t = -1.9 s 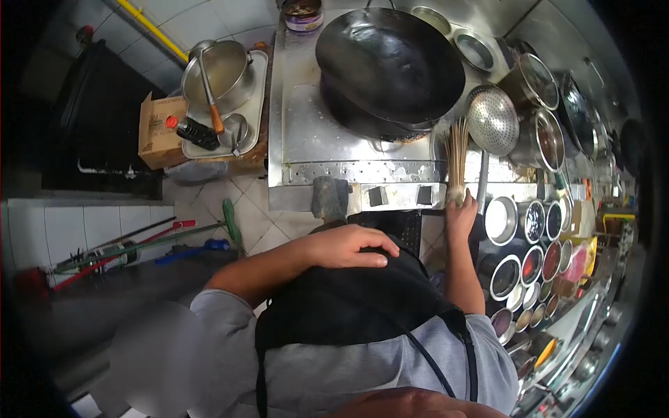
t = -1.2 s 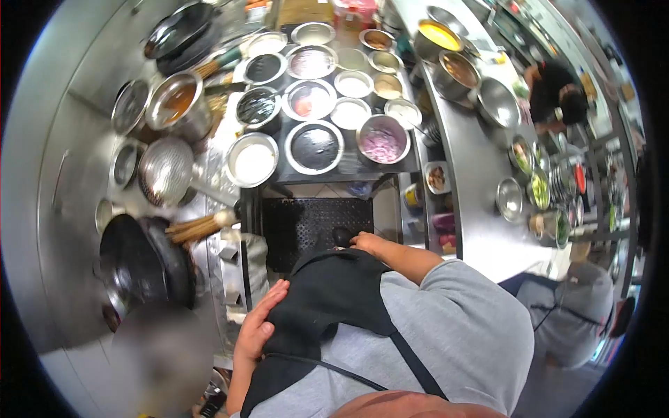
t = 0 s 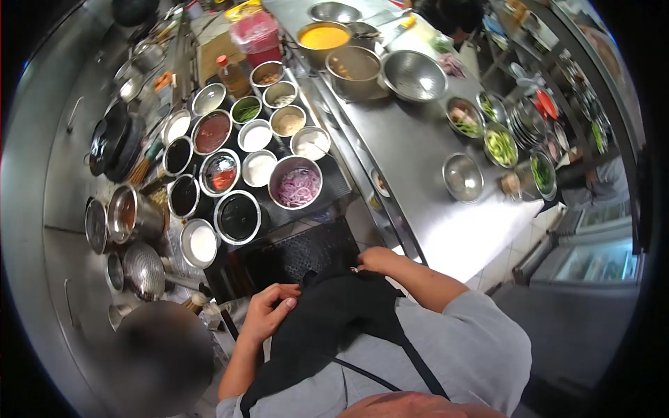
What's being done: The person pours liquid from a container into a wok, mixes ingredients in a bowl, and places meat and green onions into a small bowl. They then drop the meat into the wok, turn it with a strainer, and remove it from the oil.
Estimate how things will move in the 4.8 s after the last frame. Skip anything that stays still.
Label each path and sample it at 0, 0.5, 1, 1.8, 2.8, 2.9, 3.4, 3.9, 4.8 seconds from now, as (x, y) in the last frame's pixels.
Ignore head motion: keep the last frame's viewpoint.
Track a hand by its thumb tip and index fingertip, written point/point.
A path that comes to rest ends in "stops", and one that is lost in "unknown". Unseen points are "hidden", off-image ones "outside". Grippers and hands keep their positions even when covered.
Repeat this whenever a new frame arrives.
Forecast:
wire mesh strainer: (96, 225) (96, 225) (96, 225) (96, 225) (132, 392) (142, 374) (160, 354) stops
dark gray cloth: (248, 397) (248, 397) (248, 397) (248, 397) (248, 397) (248, 397) (258, 383) (170, 377) (194, 317)
left hand: (294, 304)/(295, 299) (287, 314)/(295, 306) (232, 357)/(230, 350) (203, 366)/(202, 364) outside outside/(252, 417) (252, 387)/(255, 392) (174, 394)/(167, 381) (173, 331)/(174, 318)
right hand: (359, 269)/(364, 264) (320, 331)/(294, 332) (246, 315)/(238, 306) (113, 237)/(117, 239) (162, 401)/(163, 400) (175, 394)/(177, 392) (203, 379)/(208, 374) (193, 337)/(178, 320) (185, 303)/(186, 304)

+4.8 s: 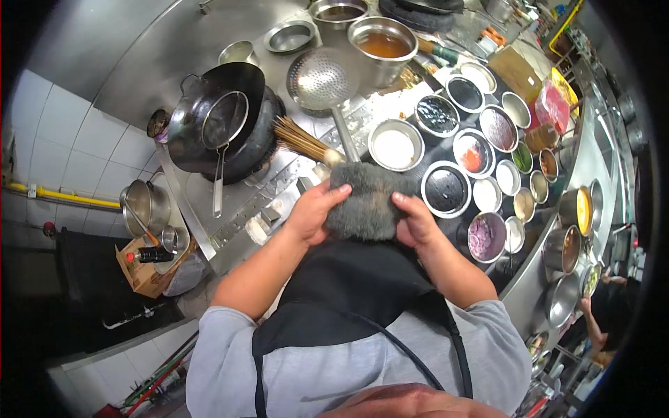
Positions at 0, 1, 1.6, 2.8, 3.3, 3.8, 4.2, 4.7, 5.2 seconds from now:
wire mesh strainer: (225, 120) (225, 120) (225, 120) (225, 110) (223, 100) (214, 109) stops
dark gray cloth: (368, 202) (367, 1) (371, 16) outside (238, 5) (208, 15) (191, 20) (170, 24) (165, 37)
steel oil pot: (339, 16) (339, 19) (341, 20) (289, 8) (248, 37) (230, 40) (220, 41) (203, 42) (200, 53)
left hand: (349, 186)/(359, 178) (277, 299)/(275, 301) (269, 270)/(269, 273) (219, 172)/(226, 169) (203, 177)/(212, 171) (201, 185)/(210, 181) (205, 192)/(213, 185) (204, 195)/(213, 188) (212, 197)/(220, 189)
right hand: (395, 194)/(378, 186) (368, 4)/outside (362, 11)/(368, 16) outside (239, 8)/(247, 4) (213, 13)/(220, 10) (199, 16)/(204, 14) (177, 19)/(183, 16) (173, 33)/(179, 30)

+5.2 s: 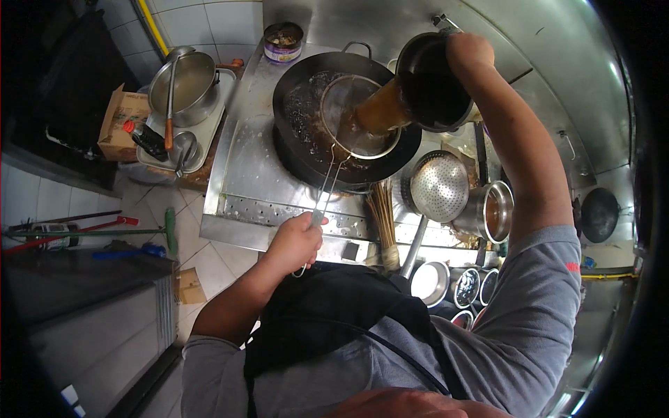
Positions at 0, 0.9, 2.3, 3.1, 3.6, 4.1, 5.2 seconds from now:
wire mesh strainer: (360, 117) (422, 106) (504, 151) stops
dark gray cloth: (450, 36) (514, 164) (340, 255) hidden hidden hidden hidden
steel oil pot: (436, 83) (494, 141) (495, 154) stops
steel bowl of chopped vegetables: hidden hidden hidden outside outside outside (417, 409)
left hand: (317, 230)/(326, 225) (412, 228)/(411, 226) (336, 257)/(341, 249) (272, 280)/(277, 249) (373, 400)/(375, 395) (376, 416)/(377, 410) (423, 404)/(419, 401)
right hand: (459, 46)/(459, 48) (516, 158)/(517, 163) (360, 258)/(346, 260) (372, 384)/(371, 368) outside outside outside

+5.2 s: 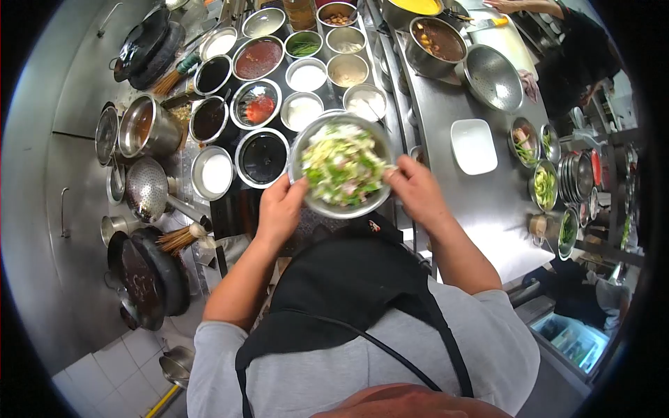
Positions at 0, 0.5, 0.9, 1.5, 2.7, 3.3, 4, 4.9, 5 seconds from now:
steel bowl of chopped vegetables: (342, 165) (281, 175) (285, 154) (285, 151) (296, 127) (285, 148) (282, 141) (273, 175) (274, 174)
small metal spoon: hidden hidden (366, 65) (354, 70) (315, 56) (314, 59) (304, 69) (301, 102) (303, 99)
left hand: (304, 182)/(310, 180) (263, 198)/(266, 187) (266, 177)/(268, 168) (267, 173)/(269, 165) (275, 148)/(280, 145) (267, 172)/(273, 168) (265, 168)/(269, 164) (259, 204)/(263, 198) (259, 203)/(263, 197)
right hand: (391, 174)/(395, 177) (374, 107)/(371, 98) (378, 74)/(374, 72) (368, 57)/(363, 63) (326, 47)/(323, 50) (326, 46)/(321, 52) (324, 55)/(318, 61) (303, 90)/(307, 100) (309, 85)/(311, 96)

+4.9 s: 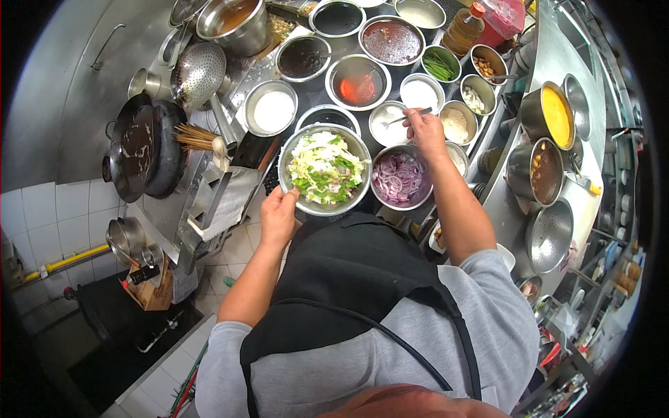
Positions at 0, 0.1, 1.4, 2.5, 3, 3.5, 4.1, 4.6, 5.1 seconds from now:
steel bowl of chopped vegetables: (325, 168) (327, 167) (403, 294) hidden hidden hidden hidden (452, 333) (452, 333)
pork belly piece: hidden hidden (508, 312) hidden hidden hidden hidden (523, 296) (520, 293)
left hand: (294, 188)/(301, 184) (295, 188)/(302, 183) (332, 252)/(344, 251) (221, 291)/(246, 252) (231, 277)/(237, 268) (239, 274)/(238, 268) (239, 239)/(241, 235) (342, 212)/(345, 204) (391, 241)/(395, 231)
right hand: (410, 112)/(405, 122) (418, 112)/(412, 120) (384, 325)/(378, 326) (360, 212)/(363, 212) (322, 200)/(328, 201) (320, 214)/(327, 215) (503, 297)/(505, 292) (512, 304)/(518, 304) (519, 296)/(522, 292)

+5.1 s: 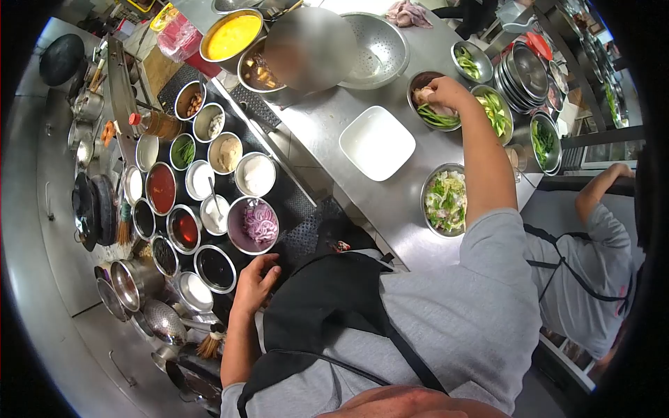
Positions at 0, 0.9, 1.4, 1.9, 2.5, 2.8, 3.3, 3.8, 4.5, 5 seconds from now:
small steel bowl with green onions: (435, 101) (436, 103) (453, 64) (211, 249) (225, 385) (244, 400) (259, 405) (256, 407) (257, 404) (282, 411)
pork belly piece: (430, 95) (437, 100) (456, 60) (211, 237) (223, 387) (224, 411) (210, 386) (210, 406) stops
pork belly piece: hidden (431, 108) (446, 67) (214, 258) (232, 389) (241, 402) (257, 406) (255, 409) outside (223, 406)
left hand: (276, 269)/(274, 259) (278, 262)/(274, 251) (283, 253)/(281, 242) (212, 275)/(219, 268) (243, 393)/(245, 388) (258, 405)/(256, 401) (272, 407)/(270, 404) (270, 409)/(268, 406) (271, 407)/(269, 404) (298, 413)/(295, 409)
right hand: (429, 100)/(430, 92) (446, 82)/(442, 68) (475, 54)/(476, 47) (197, 216)/(192, 203) (226, 388)/(221, 383) (219, 412)/(215, 410) (202, 392)/(198, 389) (215, 410)/(215, 410) outside/(239, 417) (224, 406)/(220, 404)

